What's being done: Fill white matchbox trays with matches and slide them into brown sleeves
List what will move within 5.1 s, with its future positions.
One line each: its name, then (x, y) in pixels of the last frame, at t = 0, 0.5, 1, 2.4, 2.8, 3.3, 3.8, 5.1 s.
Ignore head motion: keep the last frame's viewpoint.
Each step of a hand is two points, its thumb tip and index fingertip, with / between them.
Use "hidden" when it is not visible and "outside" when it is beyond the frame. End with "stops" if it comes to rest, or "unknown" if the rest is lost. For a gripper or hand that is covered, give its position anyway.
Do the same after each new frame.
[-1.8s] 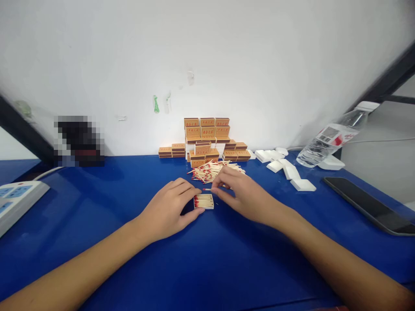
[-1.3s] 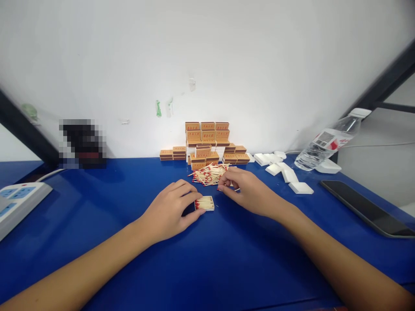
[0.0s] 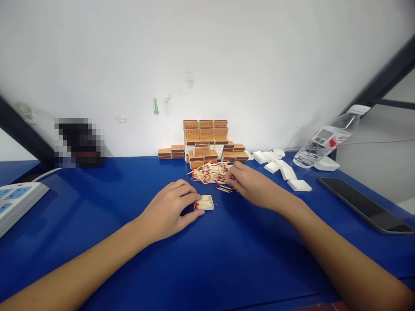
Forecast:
white matchbox tray: (204, 202) (204, 203) (204, 202) (212, 187) (213, 184) (213, 181) (214, 180) (210, 202)
brown matchbox sleeve: (239, 147) (239, 147) (239, 145) (189, 182) (195, 186) (194, 181) (196, 180) (195, 198)
left hand: (204, 211)/(204, 202) (203, 209)/(203, 206) (202, 210)/(200, 209) (185, 191)/(191, 178) (188, 197)/(195, 179) (189, 186)/(194, 173) (192, 188)/(196, 173) (194, 208)/(196, 194)
right hand: (228, 178)/(233, 185) (234, 166)/(236, 171) (239, 145)/(248, 149) (215, 196)/(213, 185) (216, 193)/(212, 182) (215, 187)/(213, 177) (215, 186)/(213, 175) (214, 203)/(214, 204)

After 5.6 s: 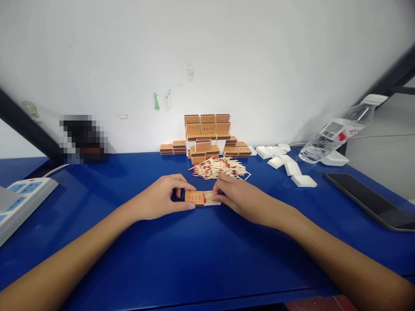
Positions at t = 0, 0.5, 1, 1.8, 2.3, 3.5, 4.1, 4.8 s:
brown matchbox sleeve: (195, 198) (195, 198) (195, 198) (195, 199) (195, 199) (195, 185) (194, 184) (164, 142)
left hand: (198, 207)/(199, 192) (197, 208)/(199, 194) (197, 207)/(198, 194) (197, 206)/(198, 193) (196, 207)/(198, 194) (199, 195)/(199, 182) (195, 191)/(197, 179) (165, 146)/(163, 142)
right hand: (215, 196)/(218, 201) (215, 199)/(215, 202) (215, 196)/(218, 201) (216, 192)/(214, 195) (214, 200)/(220, 202) (207, 203)/(196, 190) (206, 201)/(202, 194) (216, 188)/(212, 189)

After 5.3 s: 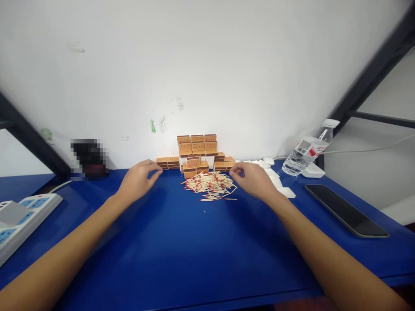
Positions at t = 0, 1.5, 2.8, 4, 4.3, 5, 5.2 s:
white matchbox tray: hidden (199, 198) (186, 205) stops
small bunch of matches: hidden hidden hidden hidden hidden (196, 195) (189, 204)
left hand: (162, 171)/(163, 172) (178, 207)/(179, 189) (182, 213)/(183, 203) (183, 215)/(185, 202) stops
right hand: (233, 174)/(231, 177) (207, 201)/(208, 206) (266, 171)/(268, 173) (221, 180)/(219, 179) (221, 180)/(220, 180) (196, 197)/(198, 201) (188, 208)/(188, 209)

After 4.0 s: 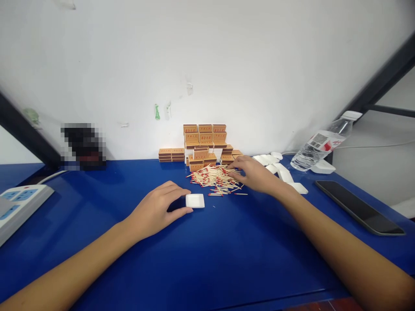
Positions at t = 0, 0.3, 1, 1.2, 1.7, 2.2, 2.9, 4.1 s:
small bunch of matches: hidden hidden (207, 187) (199, 197) (197, 203) (197, 203) (197, 203) (198, 208)
right hand: (229, 173)/(226, 171) (229, 172)/(228, 173) (206, 190)/(209, 194) (197, 202)/(197, 203) (209, 206)/(213, 205) (203, 200)/(204, 202) (205, 209)/(208, 212) (204, 207)/(207, 208)

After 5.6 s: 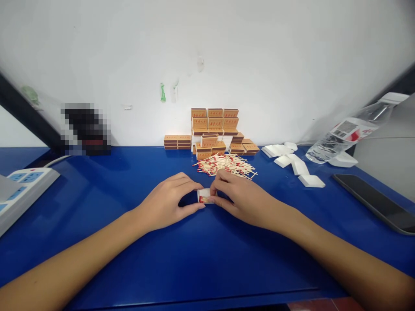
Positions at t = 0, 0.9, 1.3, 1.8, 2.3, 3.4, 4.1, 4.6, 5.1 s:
left hand: (204, 206)/(205, 192) (204, 209)/(206, 196) (203, 209)/(207, 198) (201, 210)/(207, 200) (201, 210)/(207, 199) (199, 202)/(205, 187) (199, 202)/(205, 187) (198, 201)/(204, 186) (205, 218)/(216, 199)
right hand: (210, 198)/(213, 198) (208, 204)/(209, 204) (209, 204)/(210, 203) (210, 203)/(212, 204) (213, 191)/(217, 198) (226, 178)/(229, 180) (208, 186)/(205, 190) (217, 188)/(214, 189) (235, 185)/(236, 187)

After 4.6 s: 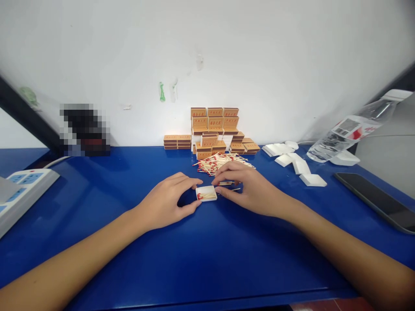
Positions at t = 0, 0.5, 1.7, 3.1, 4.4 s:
left hand: (199, 201)/(205, 185) (206, 217)/(217, 199) (204, 205)/(210, 188) (205, 207)/(211, 200) (205, 207)/(210, 187)
right hand: (218, 188)/(214, 188) (236, 184)/(237, 186) (214, 194)/(214, 196) (220, 185)/(222, 187) (222, 177)/(225, 182)

